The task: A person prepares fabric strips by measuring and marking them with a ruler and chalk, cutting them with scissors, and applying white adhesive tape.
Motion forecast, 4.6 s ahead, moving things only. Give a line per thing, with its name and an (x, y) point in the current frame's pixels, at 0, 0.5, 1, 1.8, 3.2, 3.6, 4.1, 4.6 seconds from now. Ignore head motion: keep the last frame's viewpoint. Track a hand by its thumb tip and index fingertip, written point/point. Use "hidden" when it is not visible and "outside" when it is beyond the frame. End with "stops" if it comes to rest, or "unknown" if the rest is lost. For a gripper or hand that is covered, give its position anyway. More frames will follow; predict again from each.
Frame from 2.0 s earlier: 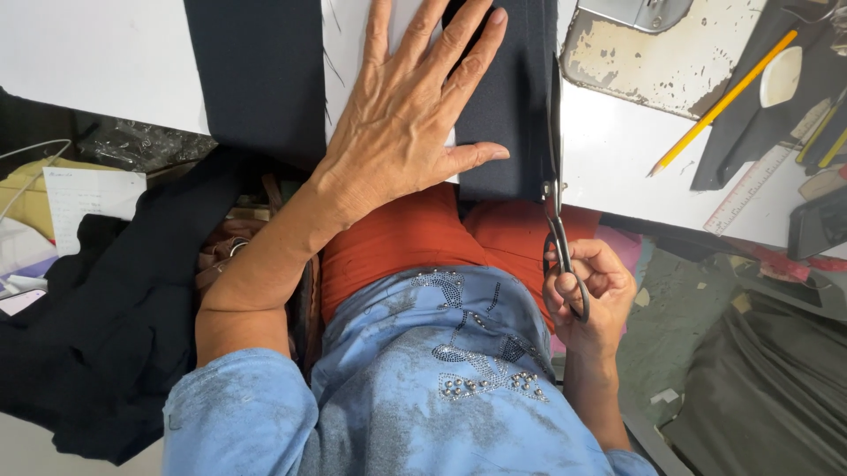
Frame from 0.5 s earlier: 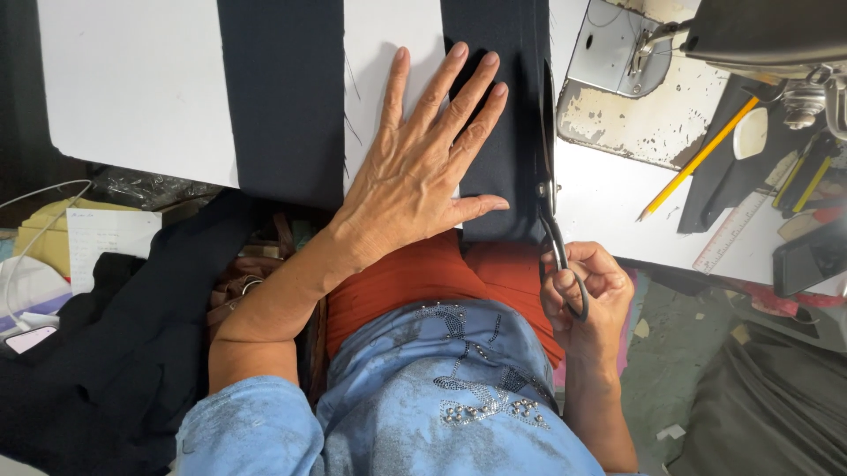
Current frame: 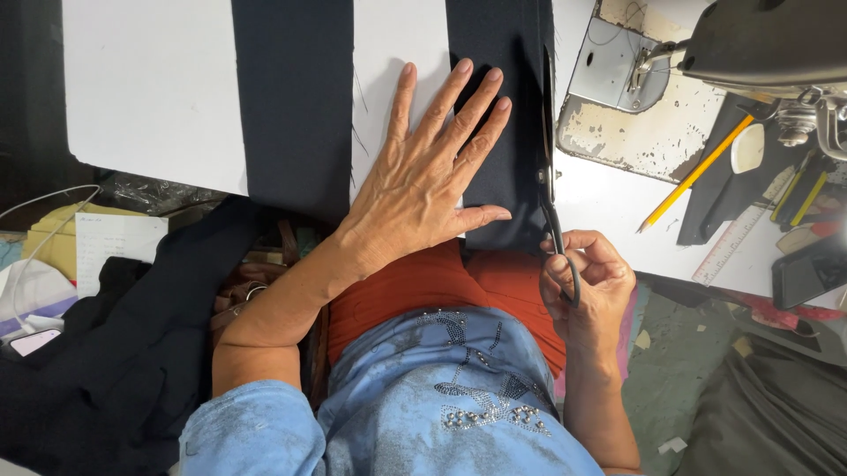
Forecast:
black-handled metal scissors: (549, 185) (548, 229) (543, 261) (540, 239) (540, 195) (540, 189) (541, 180) (578, 238)
dark navy fabric strip: (507, 145) (504, 139) (502, 175) (501, 170) (502, 160) (500, 159) (500, 162) (494, 165)
left hand: (510, 214)/(512, 96) (516, 251)/(511, 149) (503, 194)/(500, 101) (502, 198)/(501, 107) (503, 203)/(501, 106) (502, 204)/(501, 108) (502, 204)/(503, 107) (498, 181)/(494, 105)
right hand: (555, 254)/(552, 250) (560, 299)/(559, 290) (559, 331)/(554, 319) (551, 310)/(543, 297) (549, 268)/(547, 262) (541, 262)/(542, 258) (543, 252)/(547, 249) (578, 316)/(579, 309)

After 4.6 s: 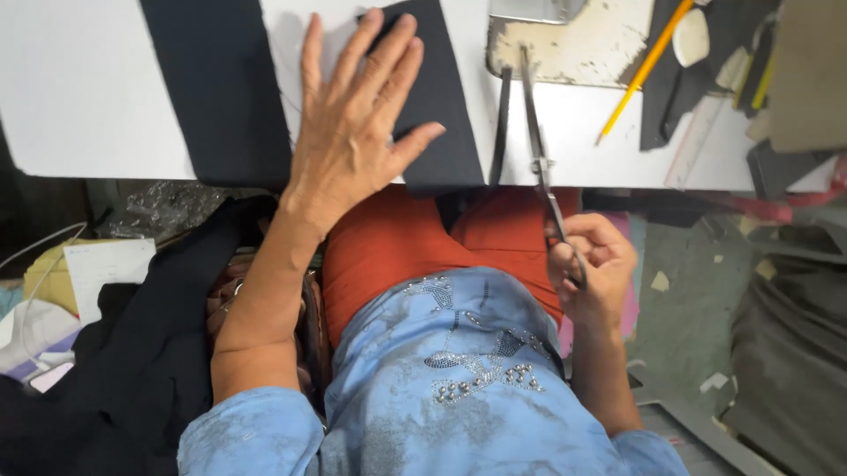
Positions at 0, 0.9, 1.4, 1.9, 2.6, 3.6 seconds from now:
black-handled metal scissors: (543, 169) (713, 110) (716, 138) stops
dark navy fabric strip: (434, 106) (421, 101) (423, 107) (425, 124) (428, 116) (429, 138)
white tape strip: hidden hidden hidden (493, 52) (514, 213) (716, 263)
left hand: (444, 122)/(418, 43) (421, 94)/(400, 31) (424, 91)/(403, 35) (421, 94)/(400, 42) (421, 88)/(401, 29) (438, 95)/(414, 42)
right hand: (556, 245)/(556, 237) (697, 135)/(717, 131) unknown

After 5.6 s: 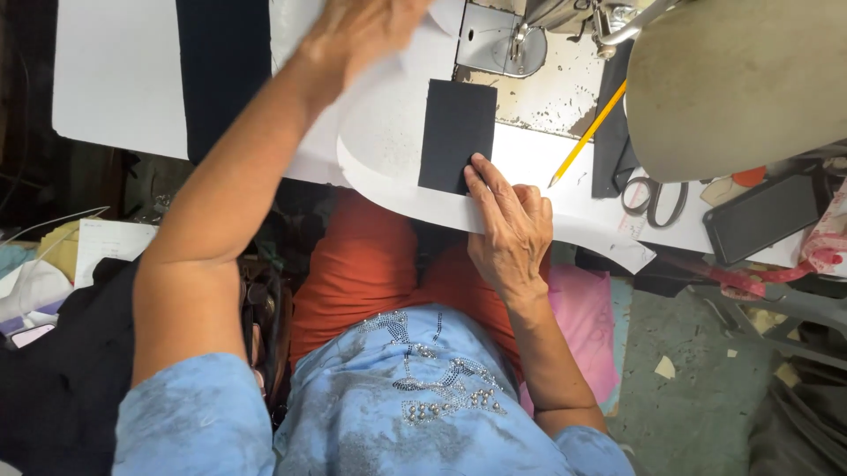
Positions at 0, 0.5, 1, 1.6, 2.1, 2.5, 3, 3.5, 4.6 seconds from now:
dark navy fabric strip: (457, 143) (453, 154) (456, 150) (460, 162) (467, 164) (449, 168) (456, 155) (448, 160) (446, 152)
white tape strip: (443, 208) (438, 205) (596, 296) (779, 200) (777, 195) (757, 303) (594, 411) (492, 256) (485, 179)
right hand: (485, 191)/(468, 168) (491, 193)/(465, 161) (728, 296)/(726, 292) outside outside outside/(838, 271) (625, 417)/(638, 440) (496, 287)/(486, 290) (497, 153)/(496, 131)

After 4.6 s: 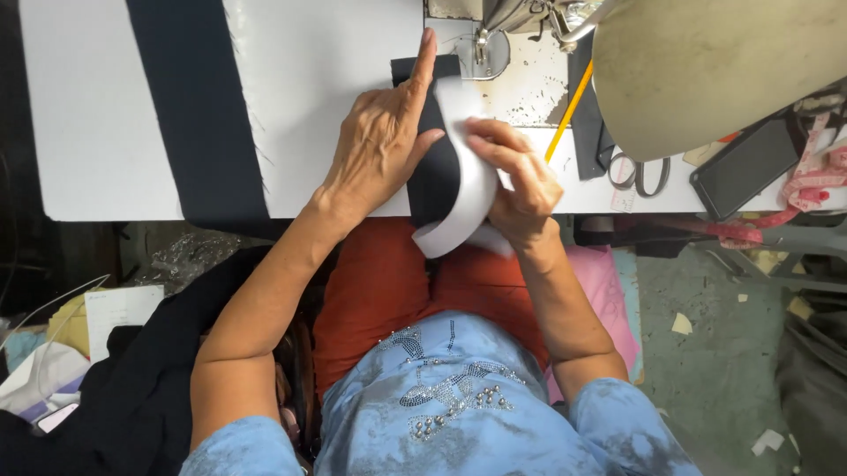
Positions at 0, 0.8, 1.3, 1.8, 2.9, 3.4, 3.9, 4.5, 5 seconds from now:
white tape strip: (474, 185) (472, 187) (474, 189) (472, 188) (476, 202) (471, 183) (470, 184) (489, 185) (464, 189)
left hand: (444, 131)/(429, 49) (449, 61)/(450, 37) (338, 219)/(319, 195) (445, 266)/(433, 254) (493, 107)/(498, 84) (455, 56)/(434, 12) (433, 59)/(433, 21) (443, 106)/(447, 97) unknown
right hand: (480, 159)/(475, 139) (477, 162)/(466, 155) (476, 162)/(468, 149) (477, 164)/(463, 154) (482, 162)/(462, 142) (479, 166)/(457, 149) (489, 165)/(460, 151) (506, 186)/(488, 160) (478, 169)/(464, 164)

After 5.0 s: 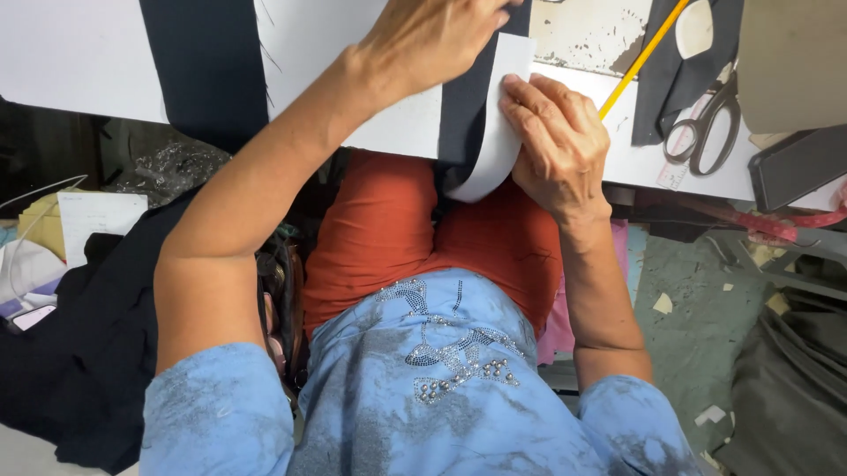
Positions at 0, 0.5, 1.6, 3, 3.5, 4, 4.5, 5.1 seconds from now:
dark navy fabric strip: (473, 111) (466, 117) (488, 87) stops
white tape strip: (500, 132) (502, 124) (541, 92) (543, 88) stops
right hand: (522, 109)/(506, 101) (526, 105)/(509, 99) (553, 54)/(552, 43) (555, 62)/(545, 52) (556, 62)/(542, 52) (559, 61)/(543, 52) (557, 59)/(543, 53) (544, 62)/(537, 36)

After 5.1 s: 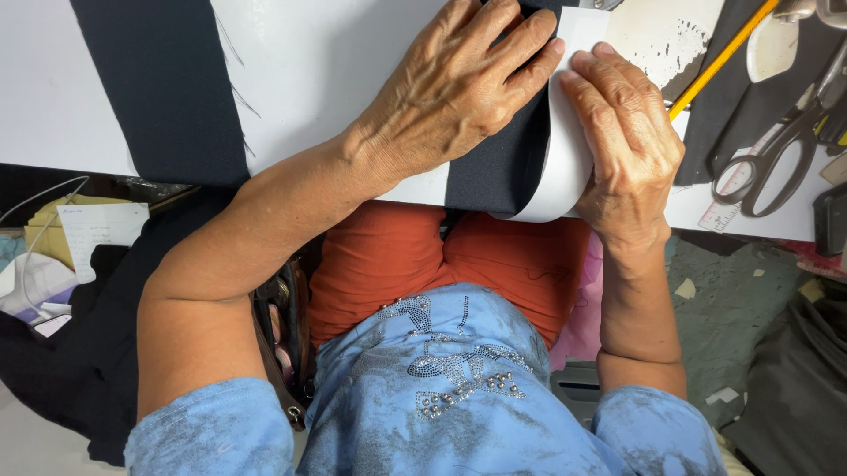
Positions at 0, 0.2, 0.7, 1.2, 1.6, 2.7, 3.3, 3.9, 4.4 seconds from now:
white tape strip: (566, 136) (562, 138) (564, 145) (581, 147) (602, 146) (566, 144) (557, 145) (567, 136) (574, 130)
left hand: (533, 56)/(552, 37) (531, 55)/(552, 38) (529, 54)/(556, 39) (516, 45)/(538, 36) (520, 41)/(544, 35) (523, 45)/(544, 33) (533, 52)/(549, 42) (549, 19)/(569, 6) (542, 9)/outside
right hand: (573, 115)/(565, 74) (574, 106)/(563, 72) (579, 118)/(565, 75) (574, 110)/(575, 67) (598, 101)/(593, 66) (583, 114)/(564, 76) (575, 116)/(561, 77) (598, 79)/(576, 45) (600, 65)/(589, 26)

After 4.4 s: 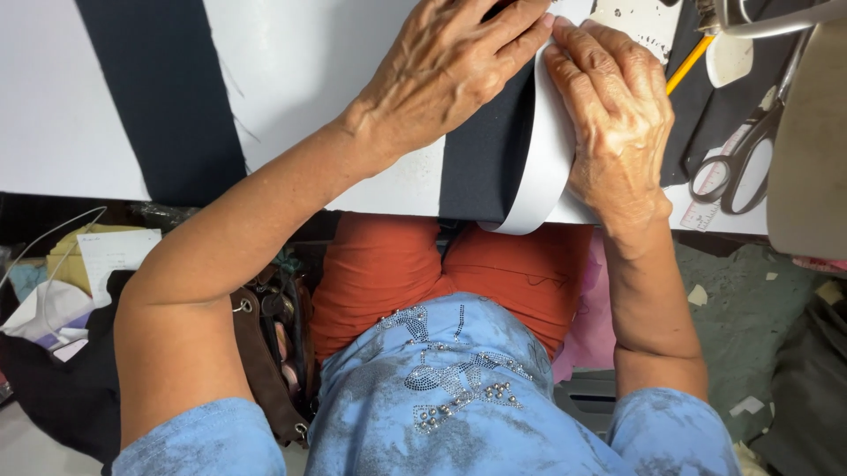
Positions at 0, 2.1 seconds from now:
right hand: (565, 79)/(552, 45) (546, 98)/(542, 82)

